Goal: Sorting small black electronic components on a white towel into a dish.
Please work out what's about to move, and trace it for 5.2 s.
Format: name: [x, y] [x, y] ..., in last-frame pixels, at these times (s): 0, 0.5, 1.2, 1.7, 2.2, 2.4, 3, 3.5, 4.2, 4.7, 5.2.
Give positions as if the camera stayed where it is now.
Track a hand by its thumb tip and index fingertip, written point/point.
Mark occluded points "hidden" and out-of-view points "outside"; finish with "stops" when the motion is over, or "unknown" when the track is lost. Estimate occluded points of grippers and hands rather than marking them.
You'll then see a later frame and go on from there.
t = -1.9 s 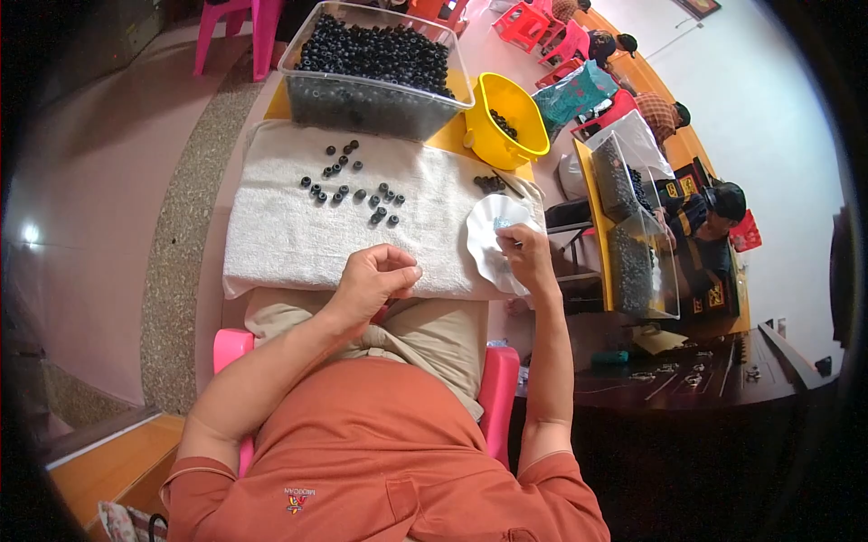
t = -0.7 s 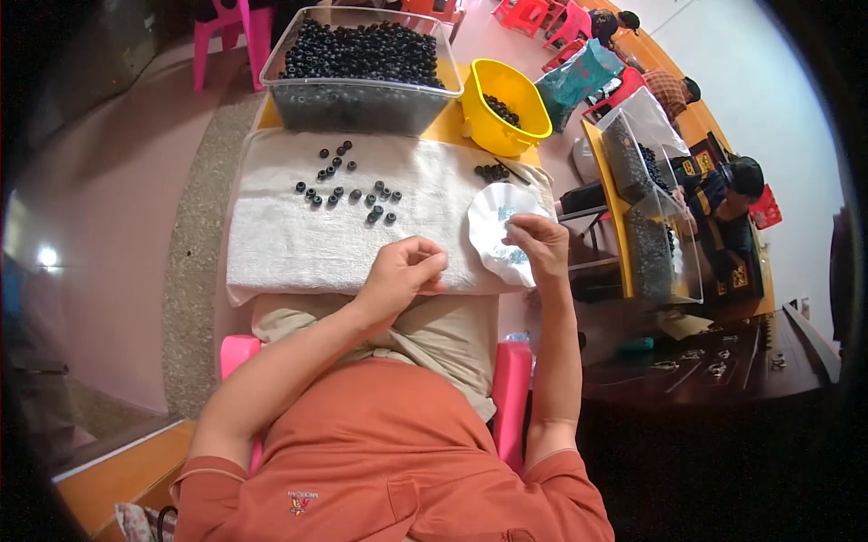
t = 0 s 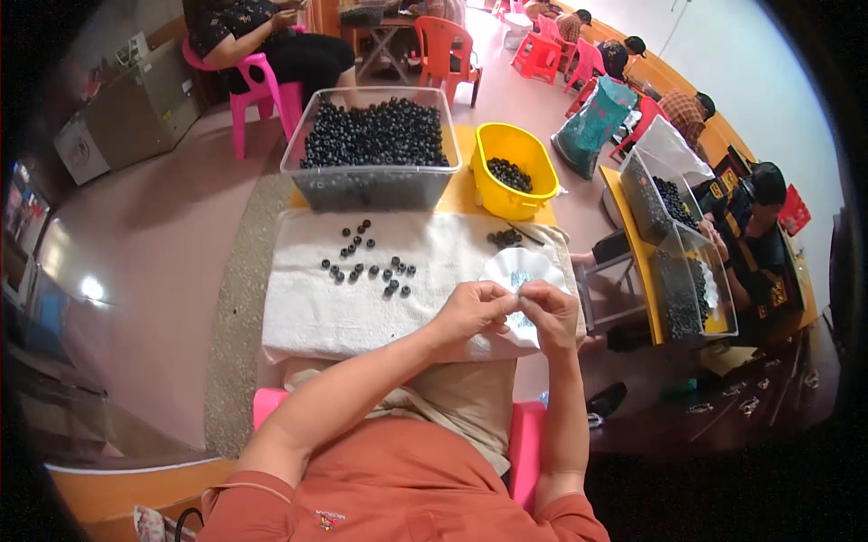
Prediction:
left hand: [517, 298]/[517, 304] [528, 298]/[528, 303] [518, 298]/[518, 308] [511, 298]/[512, 306] [514, 304]/[510, 311] [514, 305]/[506, 305] [517, 305]/[514, 299] [513, 304]/[515, 299] [504, 325]/[498, 316] [474, 323]/[466, 320] [441, 342]/[448, 332]
right hand: [520, 300]/[521, 295] [530, 302]/[531, 294] [520, 305]/[522, 297] [517, 305]/[516, 296] [529, 299]/[528, 289] [542, 295]/[540, 283] [551, 292]/[545, 286] [550, 293]/[543, 287] [510, 319]/[506, 319] [482, 329]/[479, 315] [439, 292]/[436, 280]

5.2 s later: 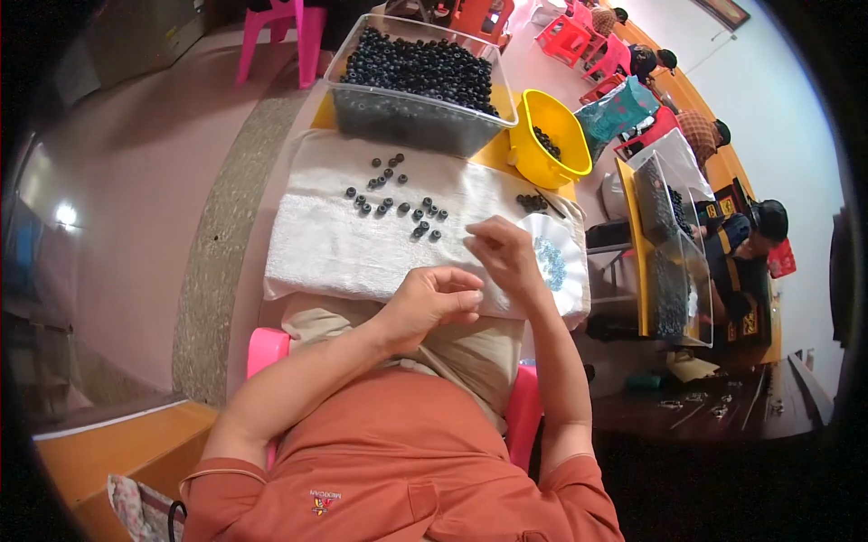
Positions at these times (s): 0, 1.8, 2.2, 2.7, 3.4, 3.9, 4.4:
left hand: [475, 296]/[479, 286] [454, 298]/[458, 292] [452, 296]/[456, 287] stops
right hand: [469, 244]/[467, 231] [442, 231]/[436, 218] [438, 206]/[440, 196] [460, 105]/[457, 98] [426, 107]/[423, 94] [427, 103]/[417, 95] [435, 87]/[415, 63]

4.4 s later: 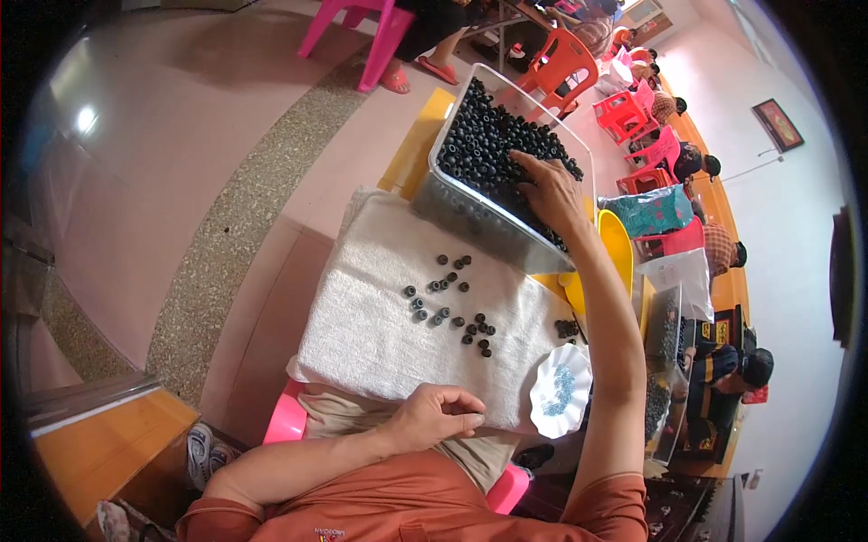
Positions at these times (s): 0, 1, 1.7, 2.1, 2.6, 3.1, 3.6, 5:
handful of black components: hidden hidden [515, 172] [529, 175] [583, 232] [491, 300] stops
right hand: [525, 183]/[516, 150] [505, 201]/[499, 178] [505, 174]/[512, 169] [515, 169]/[521, 167] [562, 220]/[567, 213] [488, 306]/[492, 295] [492, 309]/[500, 285] [501, 320]/[505, 304]

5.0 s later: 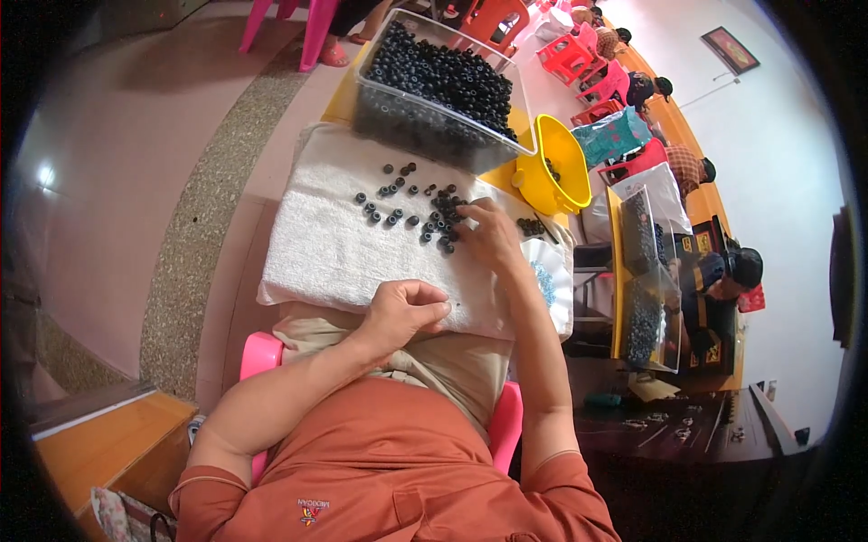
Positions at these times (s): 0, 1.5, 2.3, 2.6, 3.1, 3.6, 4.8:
right hand: [461, 227]/[462, 211] [469, 241]/[465, 237] [469, 249]/[466, 245] [469, 246]/[466, 241] [471, 252]/[471, 249] [475, 254]/[469, 254] [478, 260]/[476, 259]

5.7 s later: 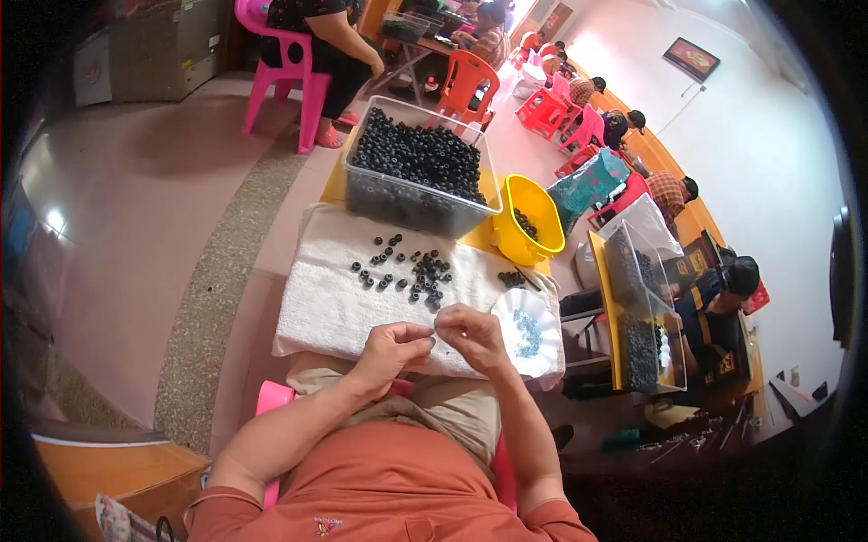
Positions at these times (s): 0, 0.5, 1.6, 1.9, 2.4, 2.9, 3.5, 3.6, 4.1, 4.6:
small black round component: hidden [434, 340] [441, 353] [439, 352] [441, 350] [445, 353] [443, 363] [444, 363] [437, 343] [432, 336]
left hand: [429, 340]/[430, 336] [429, 344]/[432, 340] [438, 358]/[440, 354] [437, 358]/[438, 355] [437, 356]/[437, 353] [440, 357]/[441, 354] [440, 364]/[437, 357] [439, 367]/[435, 359] [430, 343]/[424, 339] [428, 340]/[421, 332]
right hand: [441, 332]/[439, 326] [438, 342]/[437, 335] [446, 354]/[444, 350] [443, 357]/[441, 352] [444, 356]/[441, 349] [447, 355]/[447, 350] [448, 366]/[447, 362] [447, 366]/[445, 362] [431, 359]/[431, 337] [427, 352]/[430, 330]

